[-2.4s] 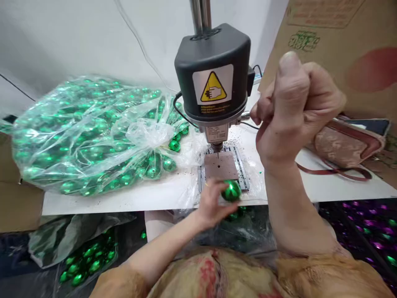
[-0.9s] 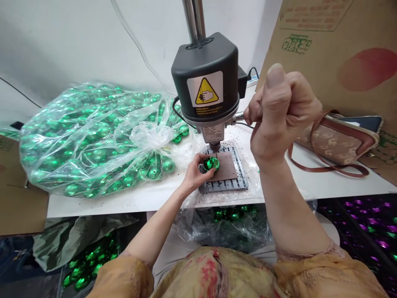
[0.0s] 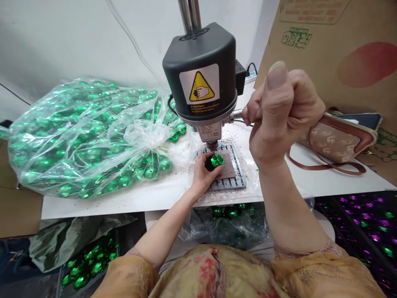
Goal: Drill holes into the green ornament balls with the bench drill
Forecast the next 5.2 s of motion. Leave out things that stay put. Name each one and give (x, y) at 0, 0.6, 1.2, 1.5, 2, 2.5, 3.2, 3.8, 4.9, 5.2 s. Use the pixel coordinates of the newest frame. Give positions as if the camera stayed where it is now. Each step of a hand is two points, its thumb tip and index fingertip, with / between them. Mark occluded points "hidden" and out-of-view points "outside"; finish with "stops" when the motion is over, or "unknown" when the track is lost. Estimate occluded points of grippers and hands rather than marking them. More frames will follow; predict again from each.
green ornament ball: (215, 162) (214, 161) (213, 163) (213, 165) (213, 164) (248, 215) hidden hidden hidden hidden
green ornament ball: (174, 137) (174, 137) (174, 137) (174, 137) (174, 137) (174, 137) (188, 150) (195, 156) (213, 158) (212, 159)
drill feed lever with red knob: (245, 114) (243, 119) (244, 121) (245, 120) (242, 97) (241, 97) (240, 97) (242, 99) stops
left hand: (223, 165)/(213, 154) (221, 165)/(213, 154) (221, 165)/(213, 155) (221, 165)/(212, 155) (219, 166)/(211, 158) (248, 228)/(258, 221) unknown
right hand: (277, 73)/(270, 118) (269, 119)/(269, 144) (259, 136)/(264, 152) (268, 111)/(271, 144) outside/(256, 56) (250, 3)/(255, 52) (246, 1)/(252, 56) outside/(253, 55) outside/(257, 53) outside/(257, 52)

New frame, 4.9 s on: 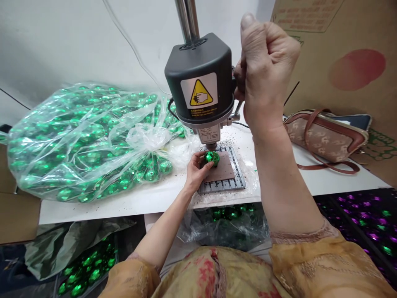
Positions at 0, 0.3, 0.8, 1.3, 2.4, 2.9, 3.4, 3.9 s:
green ornament ball: (212, 159) (211, 160) (214, 163) (214, 164) (212, 162) (213, 163) (237, 217) hidden
drill feed lever with red knob: (240, 103) (240, 103) (240, 103) (241, 121) (240, 123) (240, 114) (243, 109) (241, 100)
open clear plastic collecting bag: (223, 226) (223, 226) (223, 226) (223, 226) (223, 226) (223, 226) (223, 226) (236, 247)
left hand: (214, 162)/(207, 152) (214, 164)/(207, 152) (220, 168)/(212, 155) (220, 168)/(213, 157) (220, 168)/(212, 157) (219, 167)/(210, 157) (235, 223)/(235, 212) (225, 248)/(227, 246)
right hand: (247, 13)/(252, 61) (247, 12)/(252, 61) (246, 13)/(254, 63) (262, 93)/(266, 133) (253, 136)/(263, 154) (255, 57)/(262, 103) (255, 32)/(259, 72) (250, 13)/(249, 50)

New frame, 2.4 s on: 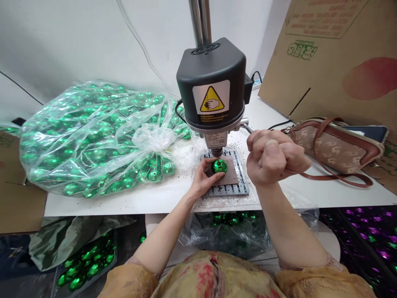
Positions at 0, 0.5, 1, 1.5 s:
green ornament ball: (219, 168) (219, 168) (238, 219) hidden
drill feed lever with red knob: (250, 130) (252, 121) (254, 116) (251, 106)
open clear plastic collecting bag: (228, 232) (228, 232) (228, 232) (237, 249)
left hand: (224, 173)/(216, 161) (223, 172)/(214, 161) (236, 230)/(237, 218) (225, 254)/(227, 252)
right hand: (264, 145)/(272, 163) (272, 65)/(275, 112) (272, 39)/(274, 80) (267, 20)/(263, 57)

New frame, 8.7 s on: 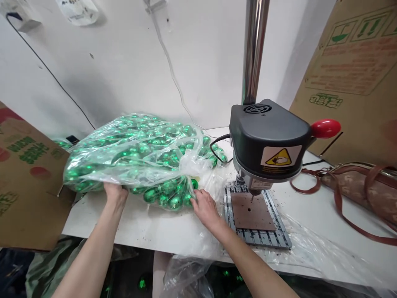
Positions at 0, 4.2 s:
left hand: (117, 170)/(116, 168) (194, 168)/(199, 161)
right hand: (188, 198)/(192, 191) (197, 160)/(196, 159)

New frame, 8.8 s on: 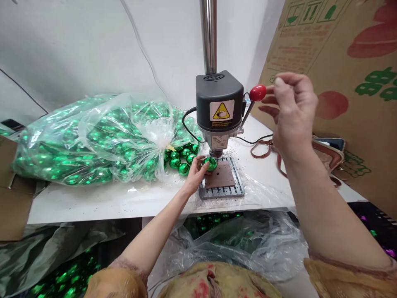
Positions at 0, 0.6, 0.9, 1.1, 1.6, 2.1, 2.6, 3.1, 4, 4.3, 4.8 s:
green ornament ball: (210, 164) (216, 167) (218, 171) (218, 171) (218, 170) (219, 170) (219, 170) (219, 170) hidden hidden hidden
green ornament ball: (191, 158) (191, 158) (191, 158) (191, 158) (191, 158) (191, 158) (191, 158) (191, 158) (191, 158) (191, 164) (213, 167)
drill feed lever with red knob: (249, 108) (247, 111) (246, 113) (246, 114) (246, 124) (244, 132) (244, 136) (243, 132) (242, 127) stops
left hand: (209, 161)/(206, 157) (216, 167)/(215, 160) (222, 176)/(218, 165) (223, 177)/(217, 164) (223, 175)/(216, 164) (223, 175)/(217, 164) (223, 175)/(216, 164) (223, 175)/(216, 164) (191, 172)/(190, 165) (190, 162)/(189, 157) (213, 166)/(209, 158)
right hand: (275, 82)/(273, 80) (248, 72)/(243, 85) unknown

